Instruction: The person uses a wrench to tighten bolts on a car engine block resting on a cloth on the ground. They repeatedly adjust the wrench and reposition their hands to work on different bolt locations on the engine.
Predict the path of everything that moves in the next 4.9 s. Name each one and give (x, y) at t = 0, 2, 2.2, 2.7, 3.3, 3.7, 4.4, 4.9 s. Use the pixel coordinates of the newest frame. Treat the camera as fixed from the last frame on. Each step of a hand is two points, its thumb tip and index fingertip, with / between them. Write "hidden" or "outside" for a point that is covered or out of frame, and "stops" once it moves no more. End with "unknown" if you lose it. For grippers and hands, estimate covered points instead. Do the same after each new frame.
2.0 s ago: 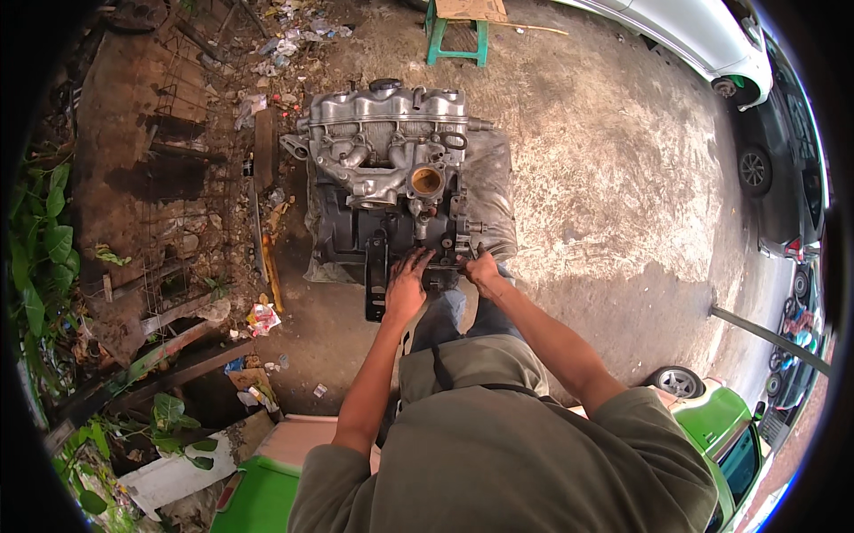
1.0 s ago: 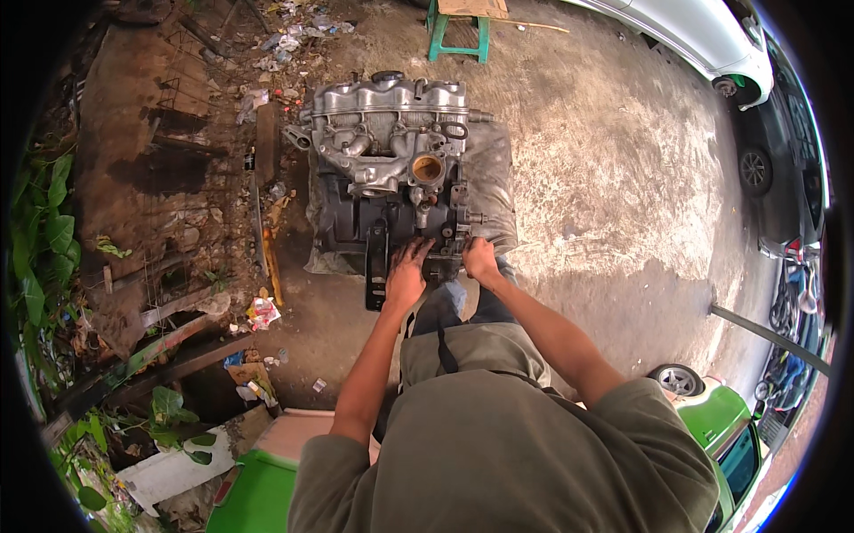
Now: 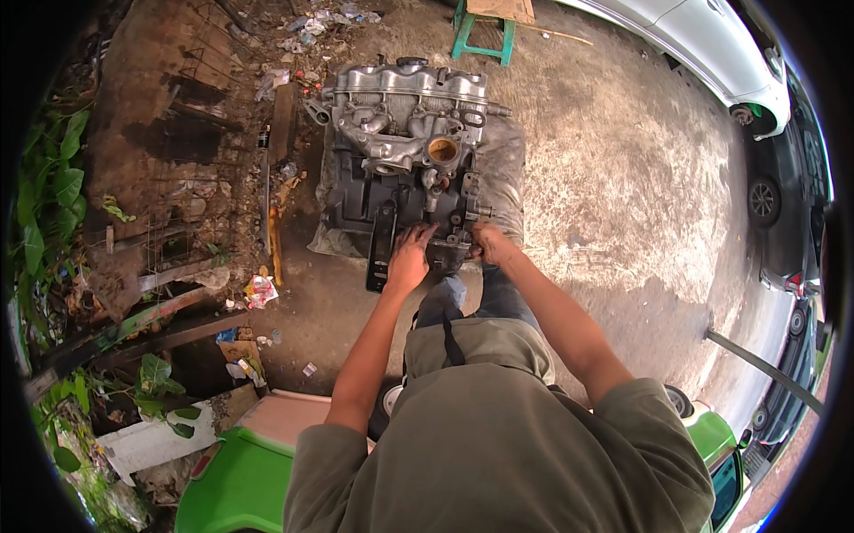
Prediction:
small silver wrench: (456, 244) (457, 247) (484, 240) (486, 219) (486, 213) (487, 214) (487, 217) (482, 206)
right hand: (466, 231)/(471, 231) (469, 245)/(473, 244) (490, 229)/(488, 224) (486, 217)/(480, 217) (486, 209)/(479, 223) (484, 207)/(485, 209) (487, 216)/(496, 211) (485, 194)/(478, 194)

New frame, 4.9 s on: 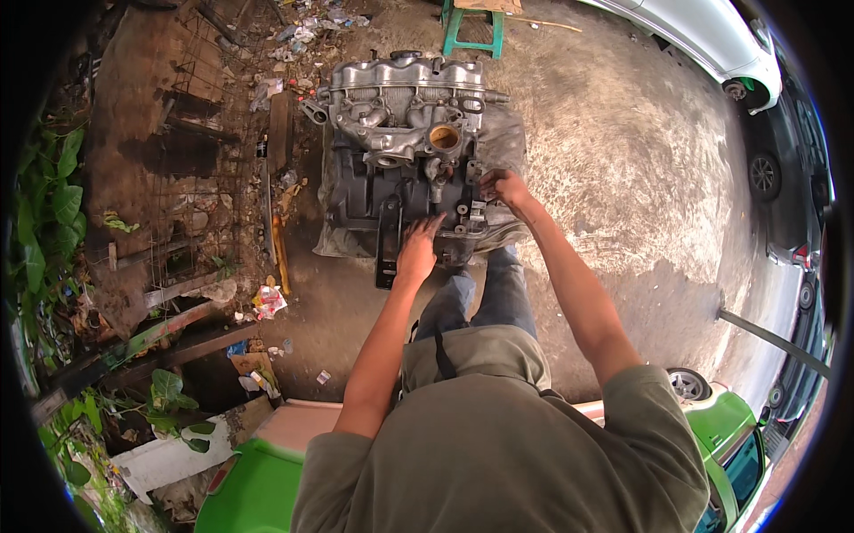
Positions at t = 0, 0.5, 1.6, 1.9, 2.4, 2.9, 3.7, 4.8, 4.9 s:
small silver wrench: (487, 195) (491, 198) (492, 207) (487, 217) (503, 227) (500, 196) (488, 189) (511, 232) (514, 228)
left hand: (427, 252)/(444, 212) (445, 215)/(447, 184) (457, 148)/(462, 137) (460, 146)/(463, 137) (460, 147)/(463, 139) (457, 163)/(466, 139) (445, 232)/(458, 191) (448, 240)/(456, 218) (463, 242)/(470, 225)
right hand: (490, 183)/(482, 183) (510, 165)/(496, 172) (508, 175)/(503, 192) (496, 224)/(491, 241) (529, 236)/(518, 253) (521, 167)/(520, 181) (505, 153)/(504, 161) (549, 215)/(545, 230) (547, 213)/(545, 220)

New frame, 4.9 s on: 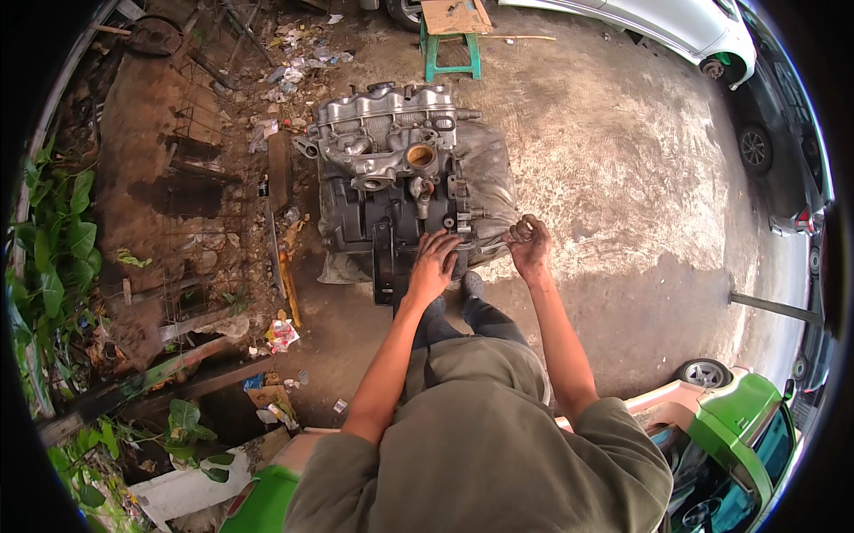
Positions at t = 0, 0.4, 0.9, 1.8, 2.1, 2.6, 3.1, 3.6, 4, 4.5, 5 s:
small silver wrench: (500, 236) (495, 235) (486, 239) hidden hidden hidden (551, 163) (525, 189) (527, 193) (568, 162) (592, 161)
left hand: (454, 255)/(459, 238) (473, 253)/(476, 246) (453, 246)/(454, 235) (494, 253)/(499, 246) (514, 255)/(518, 249) (541, 213)/(544, 207) (541, 200)/(543, 194) (521, 196)/(521, 190) (520, 195)/(520, 190) (552, 169)/(553, 165) (561, 186)/(564, 179)
right hand: (531, 217)/(530, 224) (507, 225)/(499, 217) (497, 221)/(492, 222) (576, 262)/(569, 255) (597, 262)/(590, 256) (607, 221)/(601, 220) (567, 202)/(565, 202) (527, 204)/(530, 197) (530, 204)/(532, 202) (571, 174)/(569, 176) (603, 170)/(596, 175)

